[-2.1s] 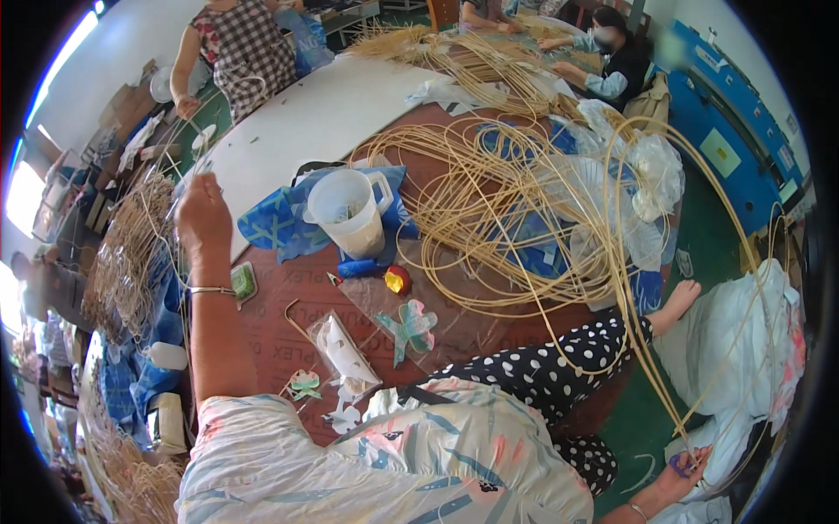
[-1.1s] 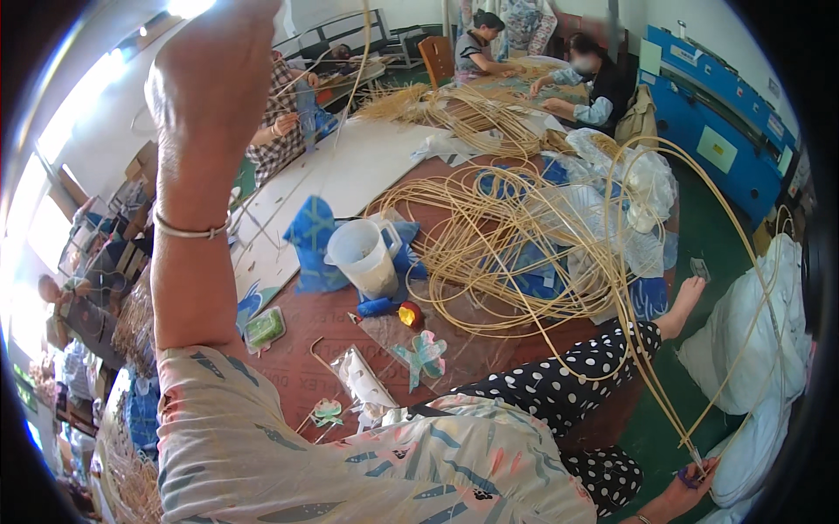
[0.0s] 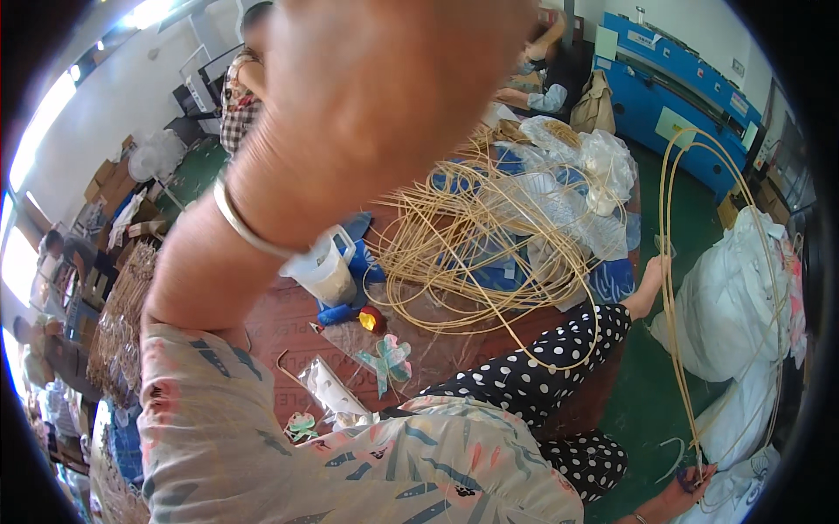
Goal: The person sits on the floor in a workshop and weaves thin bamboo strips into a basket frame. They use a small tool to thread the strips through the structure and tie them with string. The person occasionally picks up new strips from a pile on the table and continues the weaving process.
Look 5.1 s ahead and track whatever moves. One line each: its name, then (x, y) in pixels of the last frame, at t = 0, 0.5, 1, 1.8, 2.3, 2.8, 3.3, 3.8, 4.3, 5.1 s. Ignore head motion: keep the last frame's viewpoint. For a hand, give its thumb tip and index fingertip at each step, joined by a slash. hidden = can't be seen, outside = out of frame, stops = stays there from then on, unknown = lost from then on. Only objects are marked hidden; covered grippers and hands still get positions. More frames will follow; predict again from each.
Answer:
bamboo basket frame: (721, 301) (725, 315) (725, 298) (679, 240) (658, 233) (650, 236) (638, 240) (637, 253) (623, 257) (654, 275)
small purple scissors: (690, 478) (689, 485) (689, 478) (707, 420) (705, 415) (702, 410) (699, 404) (685, 413) (644, 392) (624, 406)
loose bent bamboo strip: (397, 230) (439, 281) hidden hidden hidden hidden hidden hidden hidden hidden
blue patterned fabric piece: (256, 270) (256, 270) (256, 270) (256, 270) (256, 270) (244, 238) (253, 285) (264, 318) (277, 324) (277, 324)
left hand: (458, 36)/(464, 24) (586, 342)/(585, 333) (454, 352)/(456, 341) (328, 330)/(325, 331) (286, 269)/(283, 249) (282, 287)/(283, 288) (284, 324)/(285, 326) (281, 339)/(277, 334) (440, 347)/(438, 343) (581, 339)/(576, 326)
right hand: (705, 480)/(713, 463) (706, 485)/(712, 471) (708, 475)/(705, 476) (725, 423)/(721, 424) (731, 405)/(728, 399) (728, 392)/(726, 388) (724, 388)/(722, 392) (711, 397)/(710, 386) (679, 382)/(677, 363) (650, 403)/(657, 382)

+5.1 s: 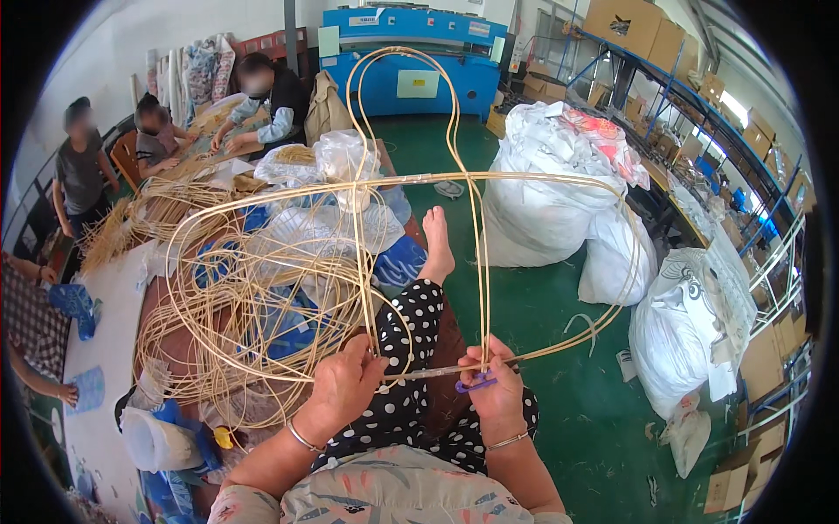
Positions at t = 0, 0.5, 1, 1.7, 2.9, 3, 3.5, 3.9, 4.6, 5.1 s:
bamboo basket frame: (417, 255) (416, 251) (433, 270) (408, 284) (392, 307) (385, 305) (379, 304) (385, 313) (370, 313) (366, 309)
small purple scissors: (476, 381) (477, 392) (487, 397) (482, 399) (471, 408) stops
left hand: (382, 363)/(369, 356) (378, 371)/(372, 361) (377, 363)/(379, 338) (388, 381)/(383, 374) (402, 418)/(398, 403) (402, 420)/(398, 408) (406, 427)/(398, 422) (406, 434)/(396, 431) stops
right hand: (500, 361)/(493, 338) (497, 374)/(485, 347) (516, 372)/(492, 344) (495, 369)/(487, 365) (473, 382)/(461, 388) (472, 385)/(463, 386) (475, 393)/(466, 390) (476, 386)/(464, 389) (472, 383)/(466, 384) (474, 384)/(467, 383)

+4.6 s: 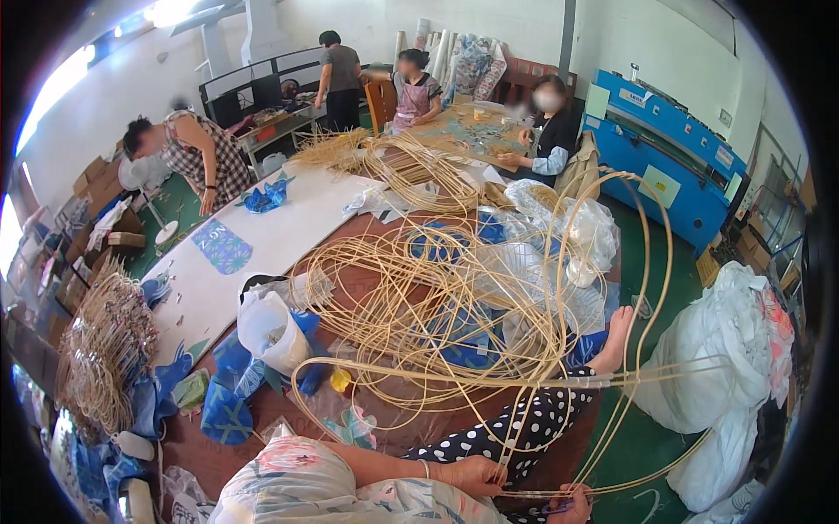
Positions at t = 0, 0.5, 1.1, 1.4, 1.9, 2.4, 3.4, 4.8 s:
bamboo basket frame: (557, 383) (557, 377) (561, 392) (561, 396) (548, 372) (486, 292) (376, 195) (528, 359)
small purple scissors: (561, 507) (560, 509) (563, 505) (564, 503) (562, 506) (567, 492) (534, 518) hidden
left hand: (499, 494)/(494, 486) (497, 495)/(494, 486) (497, 493)/(493, 484) (497, 492)/(493, 484) (497, 491)/(488, 483) (490, 427)/(487, 421) (423, 309)/(418, 319) (474, 463)/(465, 463)
right hand: (580, 488)/(575, 486) (581, 490)/(577, 485) (588, 485)/(576, 482) (586, 481)/(579, 476) (582, 486)/(577, 481) (580, 471)/(580, 459) (550, 497)/(547, 495) outside

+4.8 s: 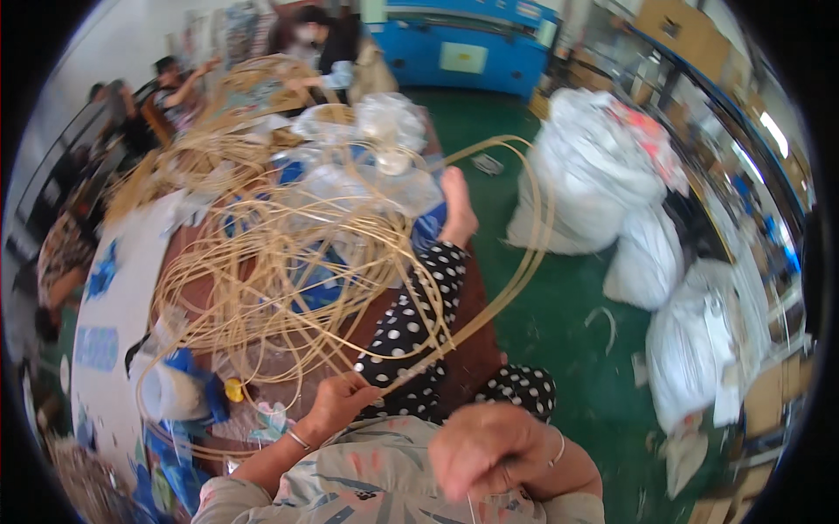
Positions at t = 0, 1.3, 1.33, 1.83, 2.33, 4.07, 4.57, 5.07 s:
bamboo basket frame: (361, 269) (542, 243) (534, 242) (486, 254) (524, 262) hidden (639, 284) (582, 235)
small purple scissors: hidden hidden hidden (522, 391) hidden outside outside hidden
left hand: (378, 393)/(371, 397) (455, 356)/(446, 363) (461, 354)/(452, 361) (490, 361)/(486, 371) (473, 390)/(473, 381) unknown
right hand: (475, 505)/(458, 498) (527, 402)/(523, 396) (532, 401)/(526, 397) (509, 374)/(507, 365) (495, 379)/(499, 377) outside (540, 499)/(550, 497) (609, 413)/(597, 412)

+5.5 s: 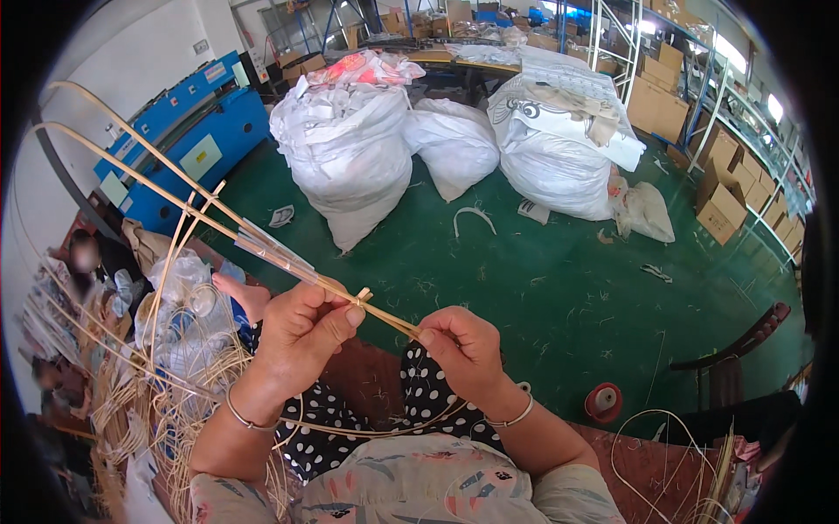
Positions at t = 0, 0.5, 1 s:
bamboo basket frame: (197, 295) (252, 324) (261, 311)
left hand: (357, 314)/(356, 305) (341, 344)/(340, 339) (219, 268)/(226, 277)
right hand: (424, 336)/(427, 333) (407, 355)/(408, 347) (493, 348)/(498, 326)

